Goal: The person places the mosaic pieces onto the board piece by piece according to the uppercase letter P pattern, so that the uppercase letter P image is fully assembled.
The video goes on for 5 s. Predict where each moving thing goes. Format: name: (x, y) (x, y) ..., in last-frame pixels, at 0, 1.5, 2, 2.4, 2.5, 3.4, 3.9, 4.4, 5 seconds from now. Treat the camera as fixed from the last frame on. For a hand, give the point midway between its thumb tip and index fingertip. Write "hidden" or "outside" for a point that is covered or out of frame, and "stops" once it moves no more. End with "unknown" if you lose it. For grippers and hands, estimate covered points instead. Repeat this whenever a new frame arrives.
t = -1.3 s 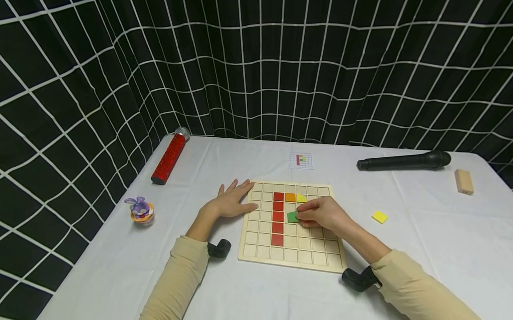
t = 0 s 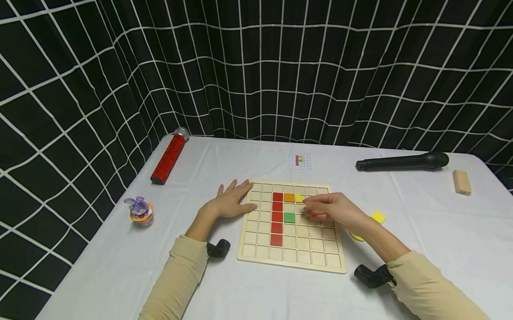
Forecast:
yellow quarter-circle tile: (357, 237) (357, 237) (357, 237) (357, 235) (357, 234) (357, 234) (358, 234) (360, 221) (351, 214)
right hand: (312, 200) (347, 208) (351, 216) (352, 225) (352, 225) (354, 226) (355, 226) (356, 217) (350, 210)

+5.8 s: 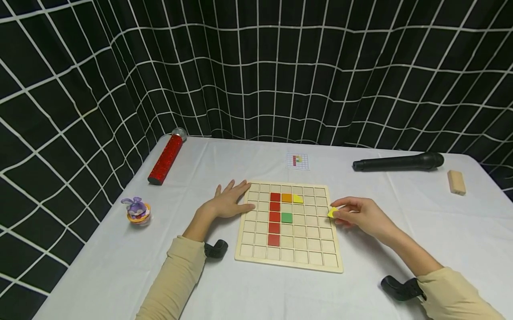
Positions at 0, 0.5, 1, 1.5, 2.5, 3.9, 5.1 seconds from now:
yellow quarter-circle tile: (333, 212) (327, 215) (316, 216) (307, 217) (299, 218) stops
right hand: (337, 206) (330, 206) (321, 208) (312, 209) (306, 208) (315, 204) (355, 194)

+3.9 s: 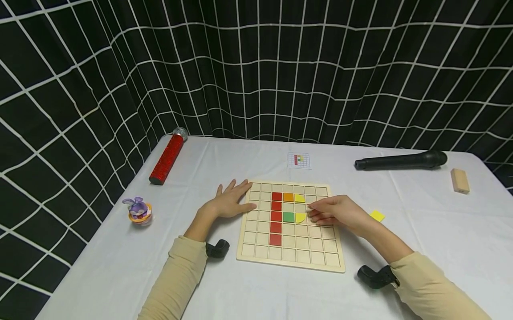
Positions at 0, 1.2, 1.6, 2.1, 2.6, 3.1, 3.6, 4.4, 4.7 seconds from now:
yellow square tile: (378, 216) (378, 216) (378, 216) (378, 216) (375, 214) (375, 215) (377, 214) (374, 208) (364, 206)
right hand: (317, 203) (357, 193) (370, 191) (372, 196) (372, 204) (371, 207) (371, 207) (372, 200) (365, 200)

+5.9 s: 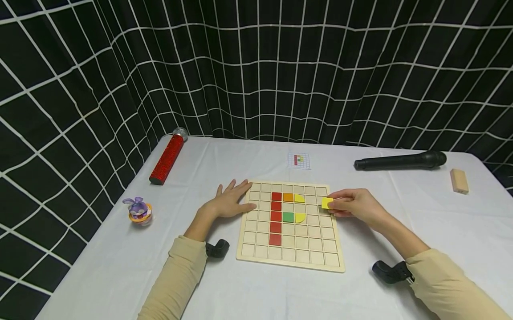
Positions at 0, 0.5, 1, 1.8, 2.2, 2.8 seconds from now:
yellow square tile: (328, 204) (316, 206) (310, 206) (301, 207) stops
right hand: (333, 198) (323, 199) (317, 199) (310, 200) (310, 199) (313, 196)

